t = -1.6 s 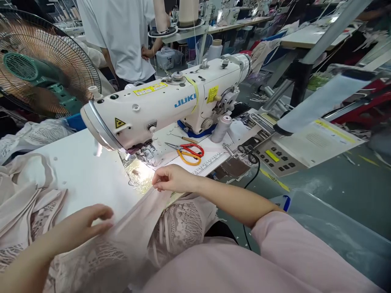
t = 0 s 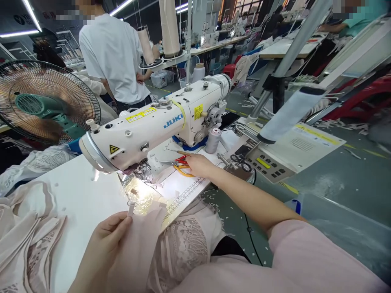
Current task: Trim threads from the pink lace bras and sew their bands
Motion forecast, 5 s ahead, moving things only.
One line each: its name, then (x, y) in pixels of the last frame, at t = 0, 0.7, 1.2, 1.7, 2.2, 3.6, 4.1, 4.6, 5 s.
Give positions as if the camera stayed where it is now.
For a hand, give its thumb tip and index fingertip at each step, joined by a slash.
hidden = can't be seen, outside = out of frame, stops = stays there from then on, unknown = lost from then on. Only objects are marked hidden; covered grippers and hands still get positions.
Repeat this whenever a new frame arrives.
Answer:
pink lace bra: (139, 251) (136, 274) (136, 274) (137, 274) (146, 276) hidden (146, 288) (140, 289) (132, 288)
red and yellow scissors: (181, 165) (178, 226) (172, 229) (171, 228) (147, 214) (193, 192) (153, 248) (148, 251) (159, 242)
left hand: (131, 218)/(130, 218) (133, 227)/(138, 234) (138, 225)/(140, 233) (139, 223)/(139, 235) (141, 232)/(140, 225) unknown
right hand: (190, 168)/(187, 165) (178, 256)/(187, 237) (175, 255)/(183, 236) (166, 246)/(182, 237) (143, 238)/(149, 233) (178, 204)/(180, 197) (156, 261)/(154, 250) (149, 260)/(159, 245) (150, 259)/(165, 239)

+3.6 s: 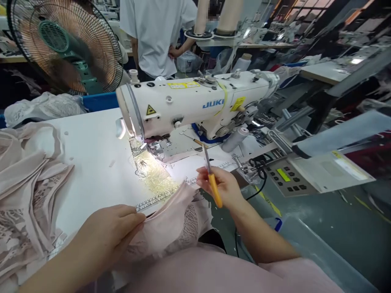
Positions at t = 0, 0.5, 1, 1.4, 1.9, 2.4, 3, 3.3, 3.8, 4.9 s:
pink lace bra: hidden (153, 245) (148, 244) (142, 241) (160, 244) (176, 235) (169, 240) (161, 240) (156, 242) (161, 236)
red and yellow scissors: (211, 177) (162, 215) (158, 216) (171, 211) (187, 206) (173, 187) (176, 195) (183, 203) (181, 204) (184, 195)
right hand: (195, 184)/(195, 178) (164, 226)/(164, 216) (159, 223)/(172, 213) (162, 223)/(179, 210) (174, 223)/(183, 213) (158, 216)/(169, 199) (174, 215)/(178, 211) (182, 225)/(185, 216) (179, 229)/(187, 211) (178, 211)/(191, 202)

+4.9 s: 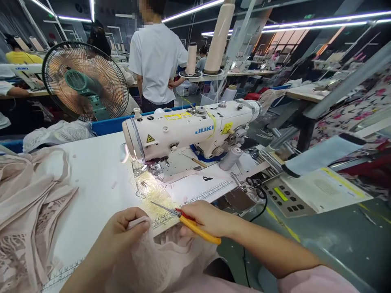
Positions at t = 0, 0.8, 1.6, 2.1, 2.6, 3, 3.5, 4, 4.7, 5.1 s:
pink lace bra: (160, 262) (160, 263) (176, 244) (169, 253) (161, 262) (157, 267) (157, 267) (160, 266) (160, 264) (163, 263)
red and yellow scissors: (183, 218) (185, 222) (183, 215) (177, 221) (170, 229) (168, 231) (168, 232) (171, 230) (171, 228) (174, 223)
left hand: (150, 221)/(146, 229) (154, 224)/(155, 229) (170, 211)/(164, 216) unknown
right hand: (178, 236)/(191, 225) (185, 236)/(197, 225) (183, 228)/(187, 223) unknown

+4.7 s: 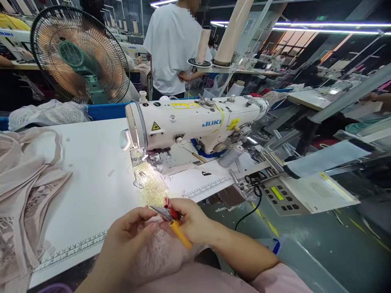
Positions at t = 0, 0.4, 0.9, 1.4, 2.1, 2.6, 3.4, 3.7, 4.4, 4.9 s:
red and yellow scissors: (171, 219) (174, 215) (174, 218) (178, 216) (191, 216) (192, 219) (191, 220) (190, 220) (175, 222) (175, 225)
left hand: (156, 222)/(156, 218) (156, 221)/(156, 223) (147, 225)/(149, 228) (158, 224)/(159, 226) (157, 217)/(153, 228) (162, 219)/(155, 228) (160, 220)/(152, 232) (160, 219)/(149, 232) (159, 211)/(157, 214) (151, 219)/(146, 227)
right hand: (161, 228)/(172, 223) (158, 238)/(167, 224) (159, 239)/(175, 223) (162, 242)/(170, 225) (191, 232)/(197, 217) (194, 228)/(202, 219) (193, 231)/(203, 222) (193, 229)/(205, 223) (158, 238)/(172, 226) (159, 243)/(180, 228)

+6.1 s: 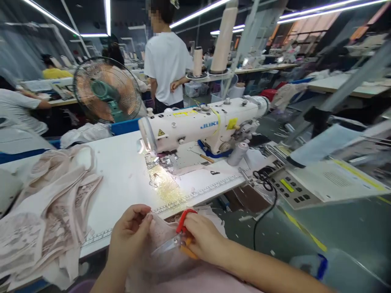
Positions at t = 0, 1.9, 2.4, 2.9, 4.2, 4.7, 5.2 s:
pink lace bra: (165, 256) (183, 236) (194, 231) stops
red and yellow scissors: (182, 238) (232, 208) (196, 165) (189, 155) stops
pink lace bra: (46, 212) (46, 212) (46, 212) (46, 212) (20, 232) outside (139, 221)
right hand: (188, 240)/(184, 238) (231, 212)/(233, 212) (197, 168)/(199, 165) (177, 174)/(175, 172) unknown

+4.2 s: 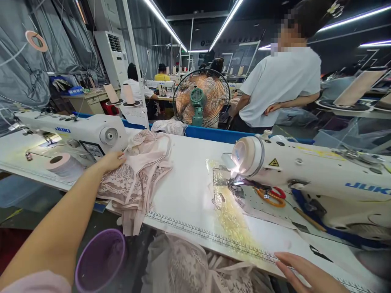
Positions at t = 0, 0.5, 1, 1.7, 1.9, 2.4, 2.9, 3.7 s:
pink lace bra: (131, 175) (128, 177) (204, 247) (217, 245) (213, 233) (209, 236) (206, 233) (216, 251)
left hand: (128, 161)/(126, 158) (129, 150)/(121, 154) (192, 213)/(186, 215) (209, 190)/(204, 180) (196, 172)/(191, 165) (184, 178)/(182, 174) (185, 170)/(183, 168) (184, 201)/(176, 196)

